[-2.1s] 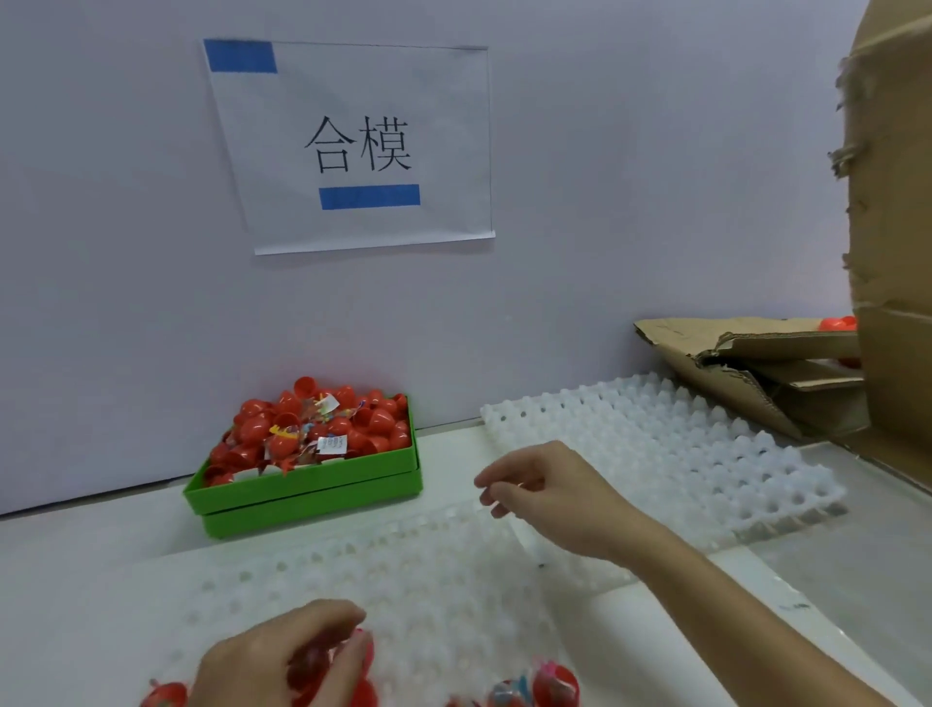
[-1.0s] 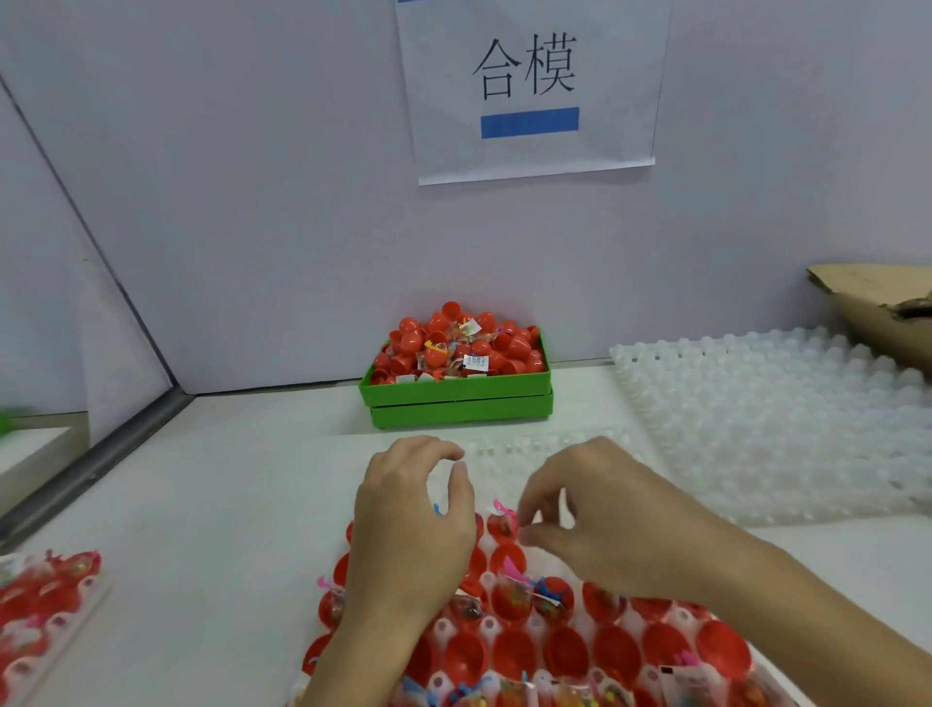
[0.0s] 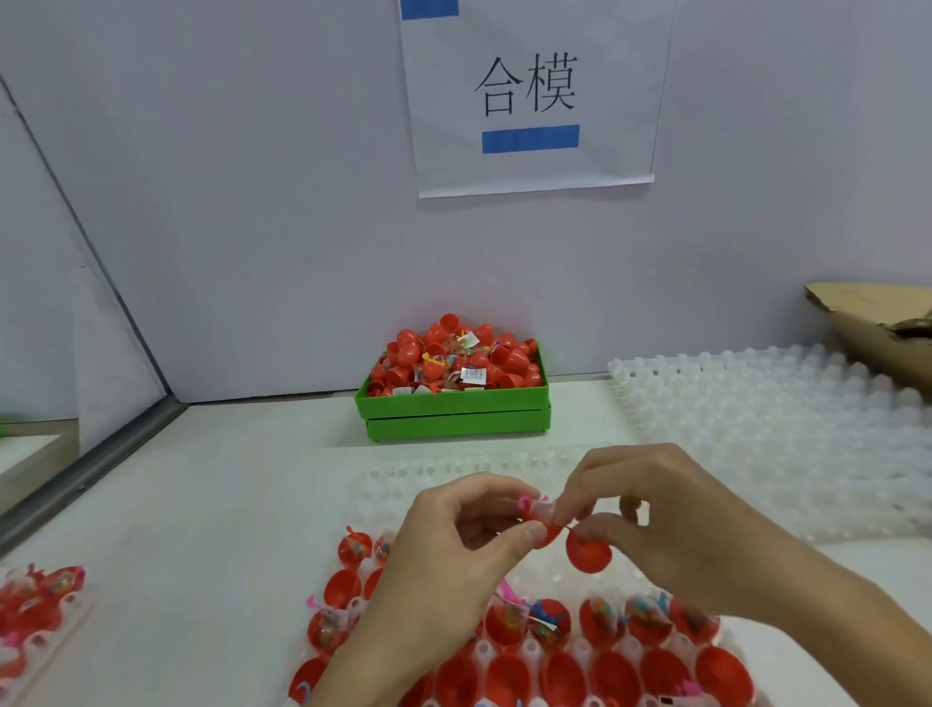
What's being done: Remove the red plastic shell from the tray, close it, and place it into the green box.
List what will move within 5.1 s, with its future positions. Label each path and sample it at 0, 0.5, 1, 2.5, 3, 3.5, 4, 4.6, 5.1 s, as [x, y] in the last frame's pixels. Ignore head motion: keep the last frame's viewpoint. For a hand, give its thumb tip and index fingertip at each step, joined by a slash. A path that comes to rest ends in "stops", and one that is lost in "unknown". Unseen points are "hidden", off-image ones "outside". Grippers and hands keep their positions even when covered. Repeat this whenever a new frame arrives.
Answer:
red plastic egg shell with pink-tied toy: [565, 538] [570, 498] [584, 505] [598, 509] [581, 504] [569, 520] [576, 502] stops
left hand: [540, 525]/[547, 495] [560, 521]/[557, 497] [550, 523]/[576, 511] [577, 520]/[593, 513] [571, 524]/[578, 501] [574, 527]/[582, 489] [566, 523]/[571, 484] [585, 528]/[578, 472] [580, 539]/[578, 491]
right hand: [568, 525]/[546, 529] [580, 521]/[575, 480] [593, 512]/[586, 475] [597, 529]/[590, 478] [601, 527]/[575, 472] [634, 534]/[552, 466] [598, 526]/[586, 475] [589, 530]/[589, 474] [583, 535]/[584, 471]

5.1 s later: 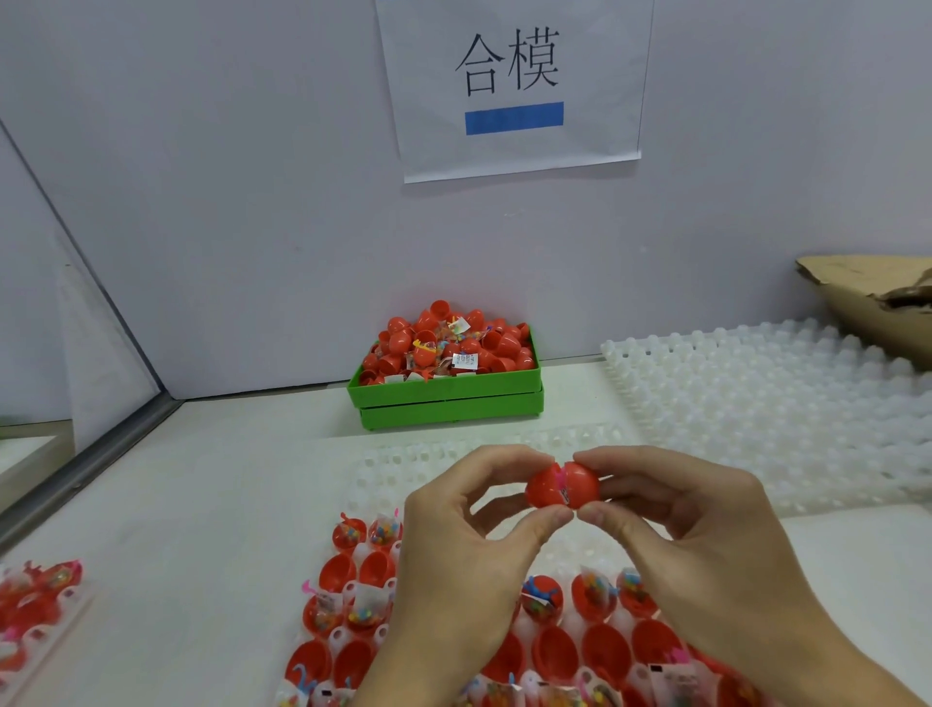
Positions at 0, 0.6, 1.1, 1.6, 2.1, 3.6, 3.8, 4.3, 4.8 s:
red plastic egg shell with pink-tied toy: [562, 485] [559, 495] [562, 491] [560, 507] [558, 502] [549, 503] [555, 503] [549, 490] [544, 486]
left hand: [568, 515]/[565, 466] [562, 516]/[575, 470] [573, 512]/[569, 469] [545, 524]/[570, 480] [544, 526]/[562, 463] [550, 522]/[573, 488] [558, 527]/[562, 489] [578, 493]/[579, 467] [557, 489]/[574, 467]
right hand: [572, 511]/[570, 446] [575, 505]/[557, 482] [573, 507]/[560, 474] [574, 520]/[568, 480] [577, 519]/[570, 485] [562, 515]/[541, 479] [525, 524]/[521, 492] [552, 503]/[528, 468] [545, 495]/[521, 462]

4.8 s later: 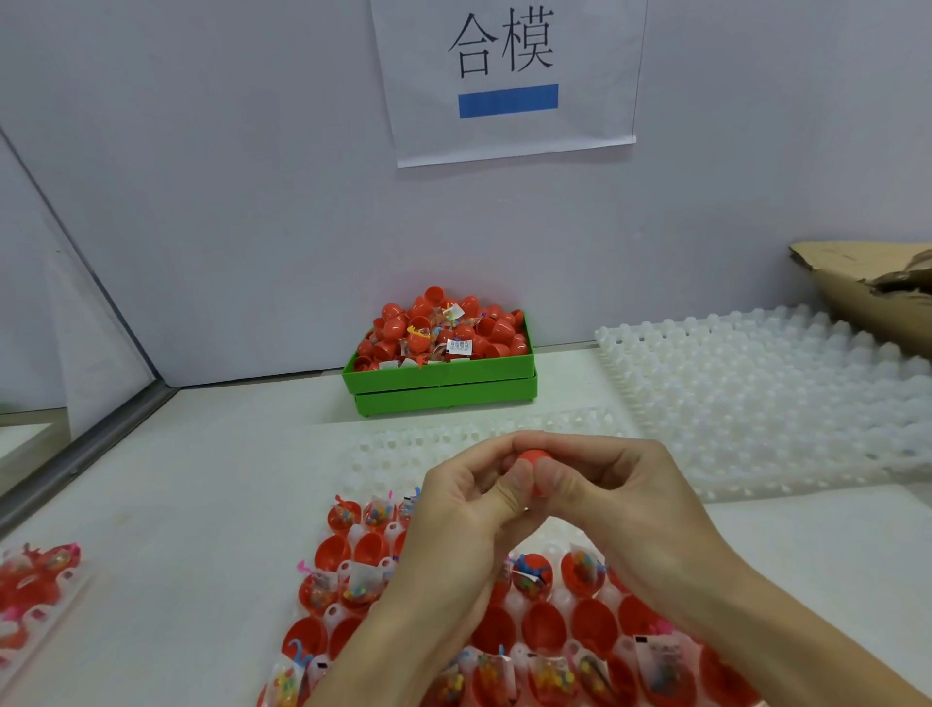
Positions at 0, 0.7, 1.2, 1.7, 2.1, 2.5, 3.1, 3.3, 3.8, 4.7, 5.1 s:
red plastic egg shell with pink-tied toy: [533, 465] [530, 464] [538, 475] [518, 461] [538, 462] [542, 470] [541, 469] [541, 464] [553, 449] [751, 274] [913, 251]
left hand: [546, 468]/[563, 447] [542, 464]/[538, 440] [539, 480]/[564, 454] [551, 482]/[537, 441] [561, 485]/[553, 434] [545, 493]/[549, 434] [543, 492]/[549, 447] [551, 487]/[552, 438] [554, 487]/[545, 421] [572, 490]/[554, 439] [545, 479]/[547, 443]
right hand: [534, 474]/[512, 443] [532, 491]/[528, 435] [561, 488]/[554, 469] [560, 459]/[544, 432] [558, 460]/[543, 448] [548, 464]/[526, 457] [548, 474]/[540, 446] [552, 474]/[536, 447] [545, 449]/[528, 443] [749, 278]/[734, 281] [834, 264]/[808, 270]

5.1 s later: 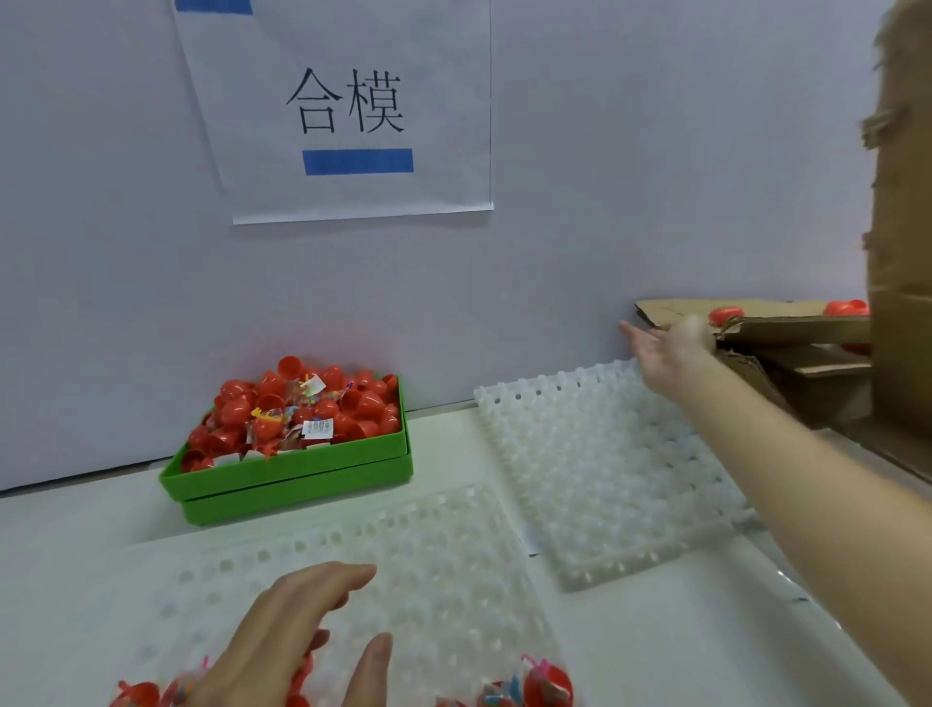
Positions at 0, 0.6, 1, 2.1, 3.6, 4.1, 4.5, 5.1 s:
red plastic egg shell with purple-tied toy: [300, 682] [300, 682] [297, 687] [416, 665] [417, 595] [417, 602] [425, 604] [419, 628]
left hand: [386, 646]/[396, 581] [285, 620]/[292, 665] [286, 648]/[278, 666] [384, 662]/[401, 654] [406, 638]/[404, 591] [411, 641]/[414, 585] [413, 645]/[427, 599] [422, 672]/[431, 624]
right hand: [670, 326]/[651, 329] [485, 544]/[453, 560] [496, 580]/[452, 595] [417, 685]/[398, 629] [421, 645]/[422, 563] [416, 655]/[396, 617] [419, 658]/[403, 622] [409, 678]/[409, 599]

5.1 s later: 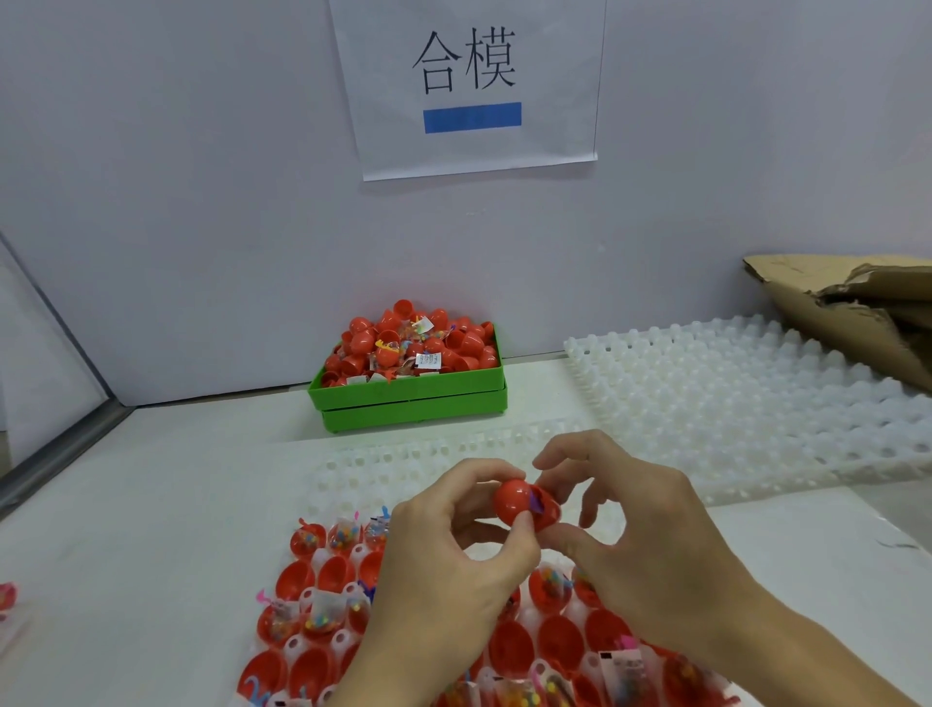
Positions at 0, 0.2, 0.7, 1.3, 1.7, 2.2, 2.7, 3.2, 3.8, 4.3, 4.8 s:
red plastic egg shell with purple-tied toy: [526, 504] [523, 515] [527, 514] [533, 498] [538, 500] [534, 499] [525, 498] [542, 499] [536, 506] [532, 498] [530, 482]
left hand: [535, 523]/[545, 484] [533, 537]/[540, 494] [539, 525]/[553, 493] [539, 523]/[538, 482] [547, 532]/[548, 486] [551, 525]/[546, 481] [559, 520]/[564, 478] [537, 533]/[546, 469] [561, 520]/[541, 451] [524, 506]/[539, 445] [534, 501]/[535, 462]
right hand: [521, 531]/[531, 460] [527, 541]/[524, 471] [531, 535]/[527, 467] [545, 519]/[529, 478] [551, 517]/[536, 480] [541, 519]/[536, 479] [546, 513]/[523, 477] [523, 525]/[507, 480] [534, 549]/[516, 454] [518, 551]/[517, 440] [541, 500]/[534, 456]

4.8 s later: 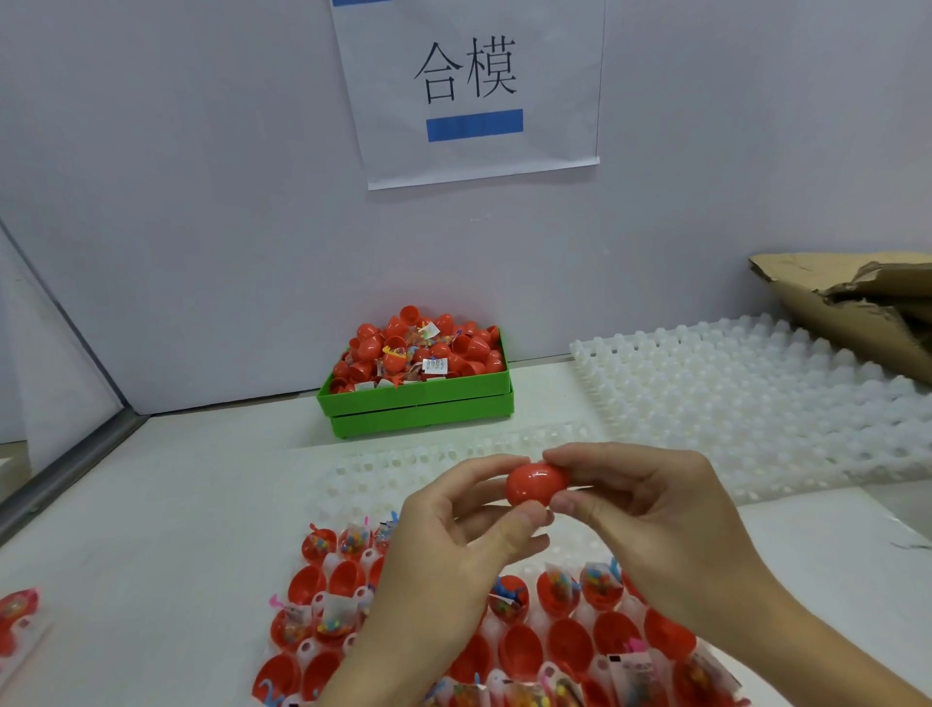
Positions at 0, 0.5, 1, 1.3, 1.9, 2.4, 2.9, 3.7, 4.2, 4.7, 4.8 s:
red plastic egg shell with purple-tied toy: [536, 485] [536, 518] [530, 498] [528, 499] [532, 512] [533, 510] [528, 508] [539, 513] [533, 507] [535, 495] [535, 495]
left hand: [540, 504]/[541, 466] [538, 537]/[567, 512] [550, 524]/[553, 459] [537, 522]/[554, 479] [531, 538]/[552, 483] [541, 532]/[557, 490] [526, 526]/[566, 492] [556, 526]/[562, 479] [529, 498]/[551, 473] [530, 511]/[530, 471] [534, 515]/[533, 475]
right hand: [547, 504]/[539, 460] [549, 528]/[530, 496] [536, 511]/[528, 478] [537, 515]/[527, 482] [545, 522]/[529, 493] [546, 519]/[529, 489] [543, 513]/[517, 487] [535, 549]/[510, 487] [523, 547]/[505, 479] [539, 511]/[536, 474] [538, 511]/[533, 475]

